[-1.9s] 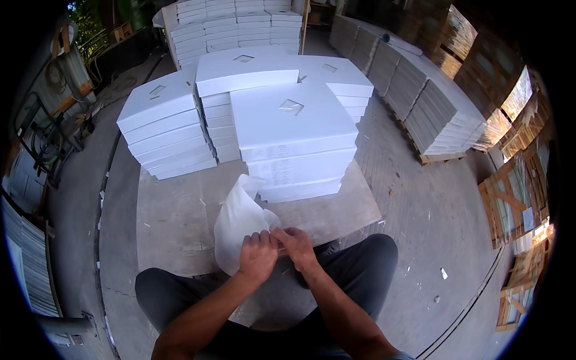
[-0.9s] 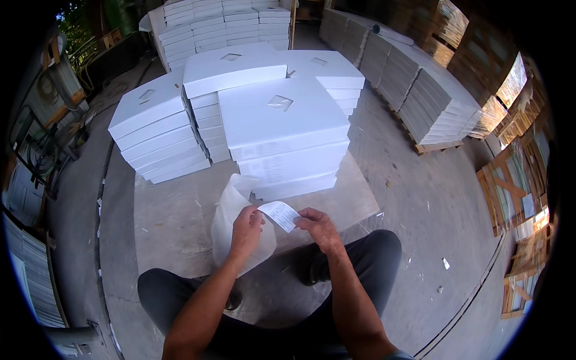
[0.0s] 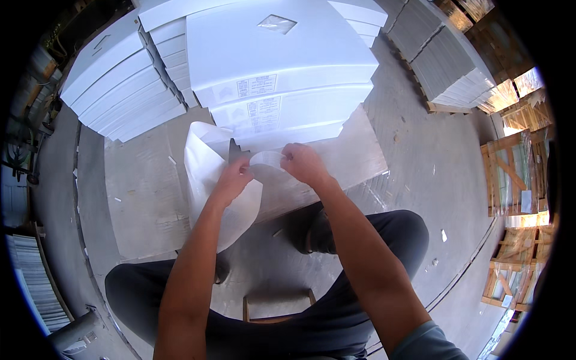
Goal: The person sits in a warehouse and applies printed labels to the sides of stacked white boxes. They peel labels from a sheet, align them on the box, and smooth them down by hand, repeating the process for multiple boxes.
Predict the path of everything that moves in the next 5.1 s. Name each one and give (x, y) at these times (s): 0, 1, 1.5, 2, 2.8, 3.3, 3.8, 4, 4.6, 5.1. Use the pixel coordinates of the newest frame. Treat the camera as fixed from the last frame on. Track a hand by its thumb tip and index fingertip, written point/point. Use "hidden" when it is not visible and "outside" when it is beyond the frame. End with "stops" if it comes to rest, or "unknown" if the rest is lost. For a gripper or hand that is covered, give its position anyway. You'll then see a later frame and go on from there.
white label backing sheet: (214, 184) (214, 184) (214, 184) (214, 184) (214, 184) (208, 192) (226, 247) (229, 262) (237, 229) (246, 244)
printed white label: (266, 159) (259, 139) (260, 139) (265, 138) (264, 137) (261, 132) stops
left hand: (250, 172)/(247, 164) (246, 141)/(246, 149) (246, 137)/(245, 147) (247, 139)/(240, 148) (241, 147)/(242, 146) (237, 195)/(234, 199) (241, 193)/(232, 198) (225, 193)/(219, 192) (195, 192)/(204, 198) (190, 183)/(204, 188)
right hand: (284, 159)/(285, 156) (272, 135)/(281, 137) (271, 134)/(280, 137) (286, 131)/(293, 139) (282, 143)/(288, 139) (265, 190)/(268, 189) (243, 252)/(241, 234) (254, 259)/(248, 242) (258, 225)/(241, 211) (295, 208)/(257, 207)

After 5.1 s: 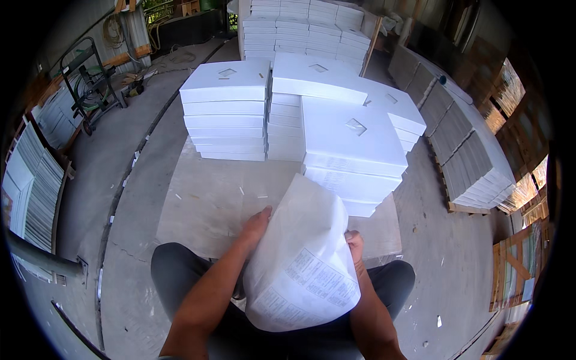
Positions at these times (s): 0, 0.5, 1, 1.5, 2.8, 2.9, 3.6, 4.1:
white label backing sheet: (300, 256) (283, 251) (288, 246) (285, 260) (300, 265) (298, 264) (307, 243) (304, 246)
left hand: (267, 208)/(269, 218) (247, 186)/(257, 196) (266, 197)/(266, 202) (271, 212)/(262, 208) (294, 233)/(295, 238) (291, 229)/(291, 235) (292, 225)/(289, 235) (294, 225)/(289, 236)
right hand: (344, 235)/(323, 229) (327, 234)/(322, 228) (326, 223)/(333, 213) (312, 249)/(305, 237) (318, 227)/(323, 220) (319, 228)/(326, 218) (295, 249)/(299, 235) (296, 249)/(299, 238)

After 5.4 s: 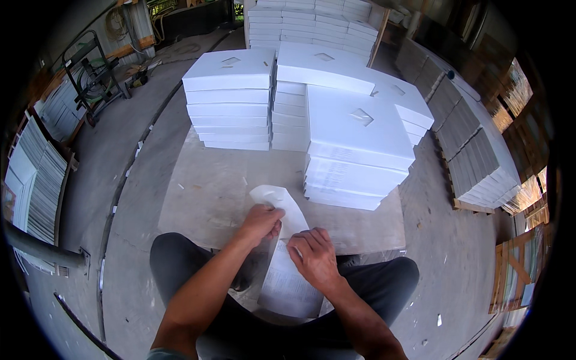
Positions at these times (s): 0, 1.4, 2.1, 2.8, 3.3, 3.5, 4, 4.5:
white label backing sheet: (288, 252) (323, 231) (329, 226) (318, 258) (257, 209) (256, 201) (261, 213) (261, 213)
printed white label: (295, 249) (332, 231) (329, 243) (321, 254) (338, 219) (342, 221) (331, 228) (333, 233)
left hand: (283, 211)/(279, 222) (305, 243)/(300, 236) (310, 243)/(311, 240) (302, 227)/(301, 233) (244, 199)/(239, 200) (246, 197)/(239, 197) (313, 233)/(313, 234) (315, 231)/(314, 233)
right hand: (293, 244)/(296, 244) (324, 226)/(328, 223) (316, 235)/(319, 233) (314, 246)/(317, 243) (353, 212)/(355, 213) (352, 213)/(354, 214) (343, 221)/(344, 219) (346, 228)/(347, 227)

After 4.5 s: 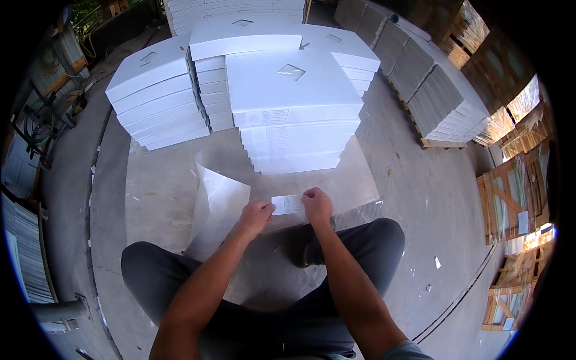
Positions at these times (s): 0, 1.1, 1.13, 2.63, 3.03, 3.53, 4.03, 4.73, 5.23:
white label backing sheet: (216, 207) (216, 207) (216, 207) (216, 207) (216, 207) (207, 216) (241, 223) (253, 250) (247, 230)
printed white label: (288, 205) (276, 163) stops
printed white label: hidden hidden hidden hidden hidden hidden hidden (259, 255) (232, 230)
left hand: (272, 206)/(272, 209) (264, 170)/(263, 175) (264, 169)/(263, 174) (263, 171)/(263, 172) (271, 220)/(269, 222) (254, 242)/(253, 242) (204, 211)/(199, 212) (241, 225)/(241, 228) (205, 197)/(213, 208)
right hand: (304, 195)/(306, 193) (287, 167)/(289, 166) (286, 166)/(288, 166) (287, 170)/(289, 170) (260, 180)/(264, 180) (214, 222)/(224, 211) (258, 201)/(256, 194) (249, 212)/(247, 207) (232, 228)/(228, 210)

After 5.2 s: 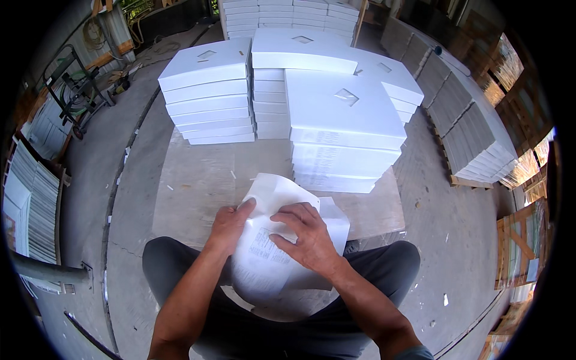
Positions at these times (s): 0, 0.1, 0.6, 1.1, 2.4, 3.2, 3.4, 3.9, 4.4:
white label backing sheet: (284, 238) (288, 235) (289, 227) (288, 229) (262, 247) (263, 245) (250, 227) (232, 217) (223, 211)
printed white label: (275, 236) (277, 232) (285, 225) (282, 225) (272, 239) (273, 237) (297, 211) (327, 198) (314, 209)
left hand: (253, 201)/(257, 213) (253, 199)/(258, 210) (261, 209)/(266, 211) (259, 206)/(265, 209) (249, 203)/(251, 208) (251, 200)/(246, 208) (243, 195)/(235, 203) (232, 193)/(220, 186) (299, 217)/(300, 220)
right hand: (277, 234)/(279, 217) (272, 237)/(274, 217) (279, 229)/(283, 212) (275, 228)/(278, 214) (275, 238)/(275, 235) (297, 227)/(300, 222) (322, 202)/(328, 199) (346, 190)/(349, 189) (331, 200)/(333, 200)

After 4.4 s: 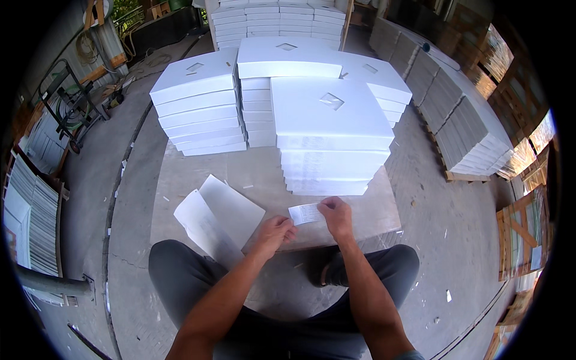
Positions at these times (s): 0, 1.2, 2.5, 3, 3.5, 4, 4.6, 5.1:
printed white label: (305, 213) (308, 203) (305, 190) (306, 191) stops
left hand: (291, 221)/(293, 224) (297, 208)/(296, 213) (297, 194)/(294, 202) (295, 194)/(292, 202) (296, 199)/(296, 197) (280, 203)/(280, 207) (214, 232)/(197, 243) (234, 244)/(211, 245)
right hand: (321, 204)/(323, 203) (318, 201)/(327, 199) (312, 191)/(323, 192) (315, 194)/(328, 196) (314, 193)/(313, 194) (301, 210)/(299, 211) (285, 209)/(285, 209) (296, 228)/(295, 225)

